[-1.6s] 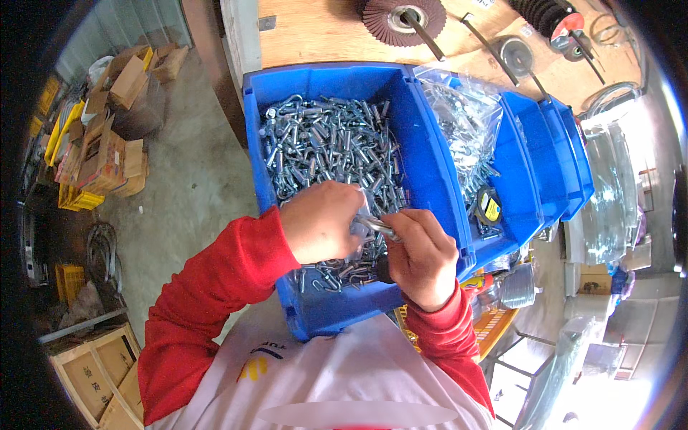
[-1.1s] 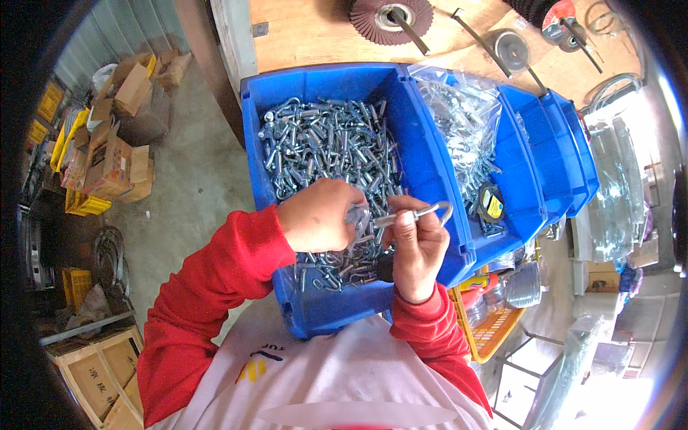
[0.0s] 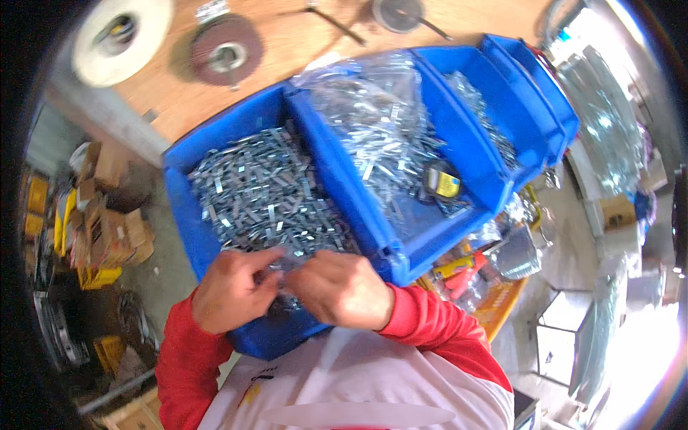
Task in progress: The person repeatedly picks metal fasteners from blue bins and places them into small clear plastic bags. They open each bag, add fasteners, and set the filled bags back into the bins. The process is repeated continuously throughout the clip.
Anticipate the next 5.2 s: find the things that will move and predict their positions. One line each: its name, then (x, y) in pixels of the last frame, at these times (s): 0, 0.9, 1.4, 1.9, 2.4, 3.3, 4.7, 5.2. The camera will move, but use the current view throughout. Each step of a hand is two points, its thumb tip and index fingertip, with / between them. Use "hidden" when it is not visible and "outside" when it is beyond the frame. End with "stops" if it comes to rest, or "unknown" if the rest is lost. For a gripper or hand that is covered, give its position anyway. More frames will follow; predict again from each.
small clear plastic bag: (286, 272) (292, 269) (290, 271) (294, 270) (310, 261) (318, 267) (294, 259) (296, 259)
handful of small metal fasteners: hidden hidden hidden hidden hidden hidden (500, 160) (478, 153)
left hand: (276, 278)/(282, 258) (268, 268)/(279, 246) (268, 265)/(280, 242) (279, 264)/(288, 240) (309, 274)/(311, 240) (305, 285)/(313, 239) (280, 262)/(281, 225) (278, 260)/(286, 221)
right hand: (295, 293)/(292, 285) (374, 215)/(372, 203) (360, 221)/(352, 194) (354, 199)/(355, 188) (427, 233)/(416, 210) (343, 275)/(340, 255) (508, 149)/(494, 143) (476, 149)/(475, 148)

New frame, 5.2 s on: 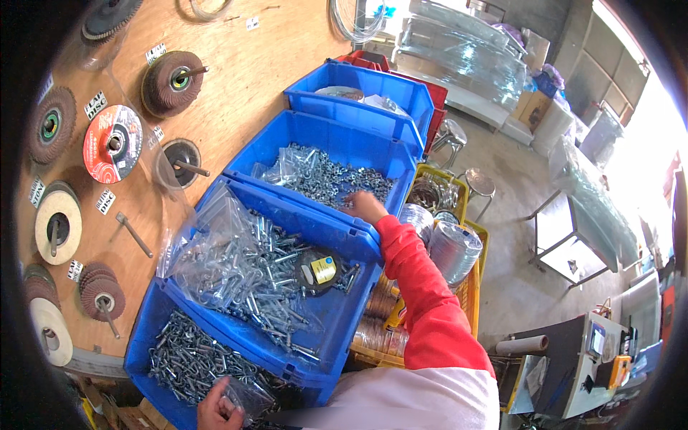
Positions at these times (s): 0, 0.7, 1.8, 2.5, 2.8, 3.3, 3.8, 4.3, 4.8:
small clear plastic bag: (249, 400) (254, 402) (259, 399) (252, 401) (255, 405) (248, 409) (230, 410) outside outside
handful of small metal fasteners: (349, 202) (370, 191) (232, 413) hidden hidden hidden hidden hidden hidden
left hand: (237, 408)/(224, 378) (246, 413)/(232, 381) (262, 409)/(253, 397) (255, 404)/(243, 381) (245, 407)/(244, 386) (252, 428)/(229, 403) outside outside/(185, 421) outside/(219, 429)
right hand: (344, 201)/(345, 199) (368, 180)/(358, 182) (214, 387)/(209, 383) (234, 389)/(243, 383) (254, 390)/(270, 390) (253, 393)/(271, 394) (240, 395)/(230, 381) (224, 411)/(224, 408) (229, 414)/(231, 411)

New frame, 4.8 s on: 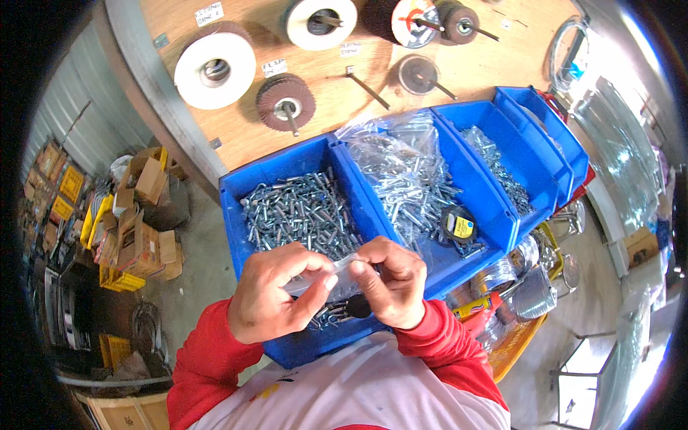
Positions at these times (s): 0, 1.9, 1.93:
left hand: (329, 277)/(326, 272) (275, 279)/(286, 270) (261, 304)/(270, 294)
right hand: (350, 265)/(353, 264) (426, 322)/(412, 323) (398, 337)/(386, 336)

